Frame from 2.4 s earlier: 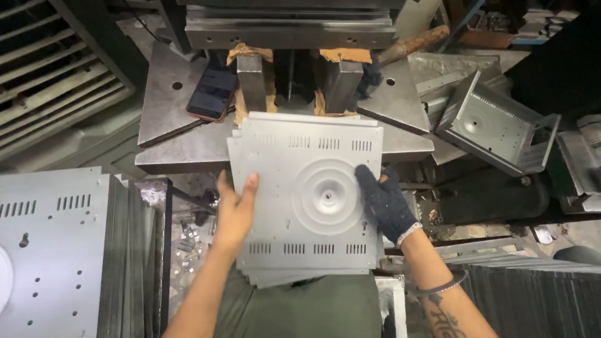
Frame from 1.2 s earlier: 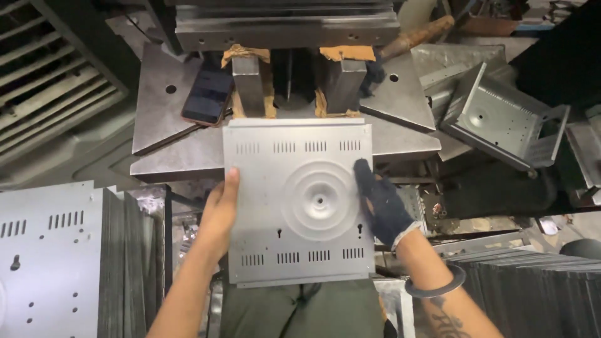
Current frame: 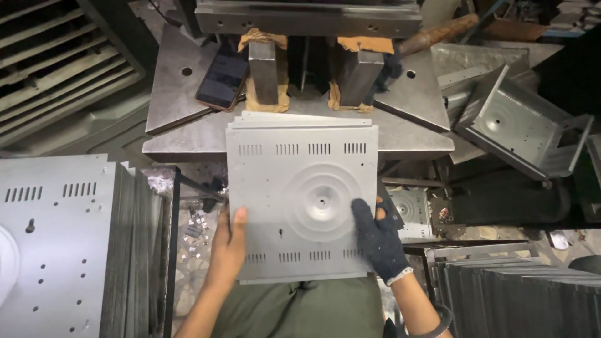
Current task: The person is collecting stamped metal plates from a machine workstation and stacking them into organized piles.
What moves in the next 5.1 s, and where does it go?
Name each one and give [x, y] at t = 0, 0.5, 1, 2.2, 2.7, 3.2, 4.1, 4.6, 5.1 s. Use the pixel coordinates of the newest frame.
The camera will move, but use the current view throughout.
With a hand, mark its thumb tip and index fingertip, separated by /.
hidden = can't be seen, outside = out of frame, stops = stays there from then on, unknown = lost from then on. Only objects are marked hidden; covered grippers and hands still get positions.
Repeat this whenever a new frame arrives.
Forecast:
stack of stamped metal plates: [302, 199] [304, 197] [303, 196] [305, 238] [309, 186] [310, 183] [308, 191] [312, 182] [286, 200]
stamped metal plate: [28, 252] [28, 252] [28, 252] [28, 252] [28, 252] [28, 252] [28, 252] [28, 252] outside
left hand: [245, 203]/[235, 203] [242, 193]/[232, 191] [243, 202]/[233, 191] [242, 191]/[226, 213] [256, 143]/[247, 160] [259, 145]/[251, 160] [264, 151]/[257, 174] [263, 150]/[241, 161] outside
right hand: [351, 197]/[362, 191] [360, 196]/[360, 187] [380, 218]/[378, 182] [364, 219]/[354, 191] [355, 156]/[363, 165] [356, 147]/[357, 174] [359, 159]/[354, 186] [361, 156]/[369, 171] [278, 238]/[290, 217]

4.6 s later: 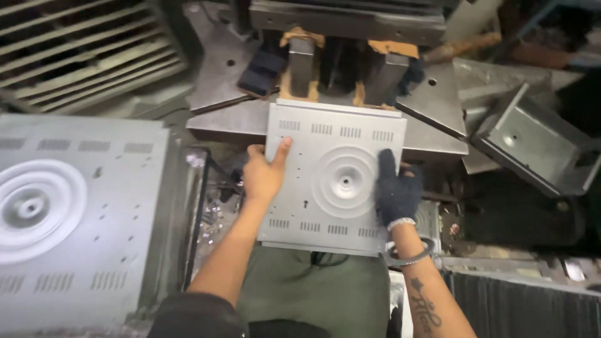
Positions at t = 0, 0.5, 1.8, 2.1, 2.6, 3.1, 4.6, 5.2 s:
stack of stamped metal plates: [331, 178] [308, 189] [320, 184] [321, 191] stops
stamped metal plate: [56, 211] [9, 236] [15, 320] [122, 219] [415, 50] [338, 52] [386, 127] [373, 58]
left hand: [289, 142]/[267, 152] [14, 127]/outside outside outside [346, 41]/[339, 54] [357, 54]/[354, 96] [268, 112]/[290, 90] [295, 47]/[284, 48]
right hand: [381, 156]/[387, 172] [299, 221]/[311, 204] [266, 275]/[260, 270] [296, 298]/[271, 280] [455, 110]/[503, 68] [350, 121]/[389, 95] [399, 218]/[434, 187] [363, 121]/[407, 84]

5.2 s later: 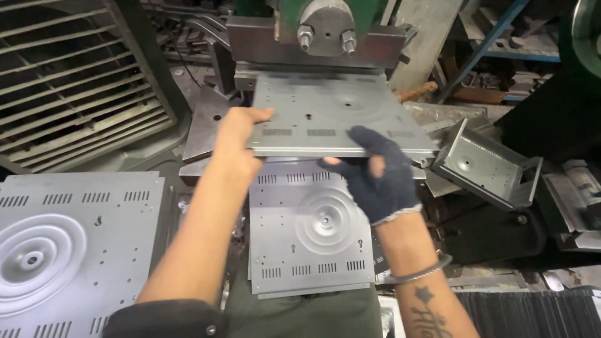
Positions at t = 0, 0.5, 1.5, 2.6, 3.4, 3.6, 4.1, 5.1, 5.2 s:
stack of stamped metal plates: [310, 227] [310, 227] [310, 227] [300, 220] [312, 236] [314, 230] stops
stamped metal plate: [333, 111] [305, 133] [309, 230] [306, 223] [313, 235] [315, 228] stops
stamped metal plate: [61, 258] [61, 258] [61, 258] [54, 258] [31, 289] outside outside outside outside
left hand: [270, 109]/[261, 109] [243, 161]/[243, 157] [144, 202]/[126, 183] [111, 222]/[89, 205] [109, 213]/[83, 196] [98, 197]/[70, 180] [125, 234]/[103, 220] outside outside
right hand: [328, 160]/[356, 130] [321, 202]/[319, 184] [338, 295]/[331, 298] outside/[305, 311] [292, 309]/[314, 280] [296, 281]/[272, 300] [161, 302]/[159, 299] [236, 285]/[228, 292] [234, 286]/[225, 294]

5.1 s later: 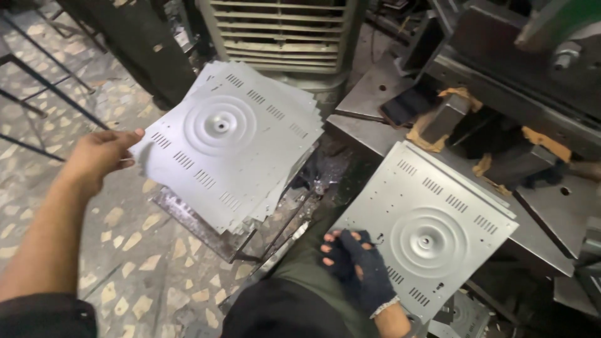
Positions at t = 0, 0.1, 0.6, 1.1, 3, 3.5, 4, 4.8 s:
stamped metal plate: [225, 143] [220, 143] [288, 182] [220, 144] [388, 141] outside outside outside
left hand: [139, 134]/[137, 144] [136, 128]/[131, 139] [249, 178]/[229, 173] [130, 173]/[119, 181] [327, 173]/[330, 132] [587, 166]/[544, 149] [565, 165]/[512, 179] [550, 167]/[484, 177]
right hand: [347, 234]/[335, 233] [345, 233]/[332, 233] [334, 210]/[309, 207] [395, 187]/[381, 171] [415, 298]/[417, 261] [596, 240]/outside [545, 216]/[593, 205] [546, 218]/[583, 207]

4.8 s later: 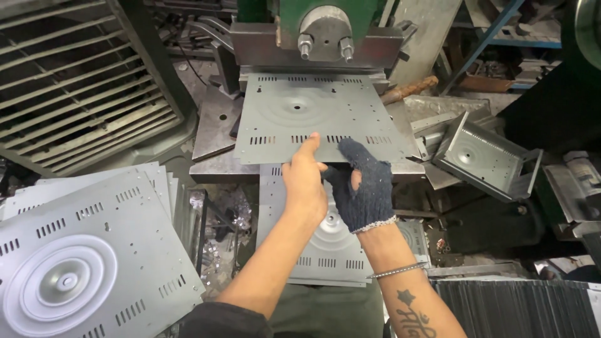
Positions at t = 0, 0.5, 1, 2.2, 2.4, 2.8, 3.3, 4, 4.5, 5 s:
stamped metal plate: [317, 115] [318, 117] [380, 176] [328, 130] [328, 153] [323, 228] stops
stamped metal plate: [89, 272] [89, 272] [89, 272] [89, 272] [89, 272] [93, 278] [183, 264] [327, 125] [337, 124] [329, 142]
left hand: [314, 130]/[296, 155] [313, 141]/[294, 165] [240, 173]/[267, 190] [272, 143]/[269, 138] [266, 184]/[265, 177] [228, 277]/[222, 273] [287, 248]/[291, 250] [267, 142]/[265, 140] [295, 159]/[312, 170] [318, 181]/[313, 177]
right hand: [334, 167]/[344, 147] [322, 189]/[339, 157] [372, 206]/[388, 192] [345, 188]/[346, 175] [338, 239]/[340, 220] [347, 282]/[332, 296] [268, 331]/[261, 316] [355, 184]/[379, 161] [373, 175]/[375, 160] [364, 221]/[364, 204]

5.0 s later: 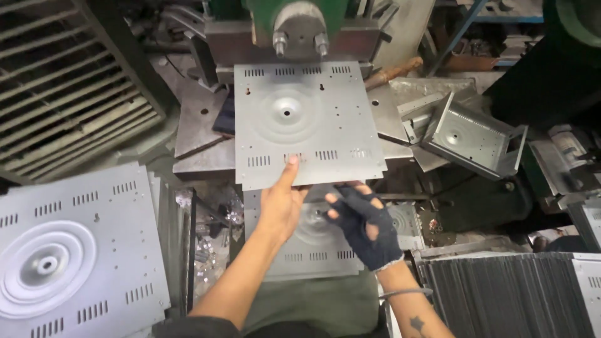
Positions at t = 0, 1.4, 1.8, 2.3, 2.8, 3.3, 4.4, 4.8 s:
stamped metal plate: [306, 122] [317, 103] [319, 104] [312, 150] [301, 211] stops
stamped metal plate: [68, 263] [68, 263] [68, 263] [68, 263] [44, 258] [0, 258] [116, 193] [294, 87]
left hand: [298, 162]/[295, 160] [254, 117]/[252, 102] [257, 119]/[253, 104] [201, 173]/[196, 155] [146, 152]/[132, 161] outside [58, 279]/[79, 258] [245, 108]/[249, 113]
right hand: [348, 202]/[348, 185] [310, 157]/[341, 128] [309, 163]/[339, 134] [335, 230]/[330, 223] [315, 265]/[309, 276] [293, 267]/[289, 268] [258, 255]/[240, 250] [323, 152]/[346, 124]

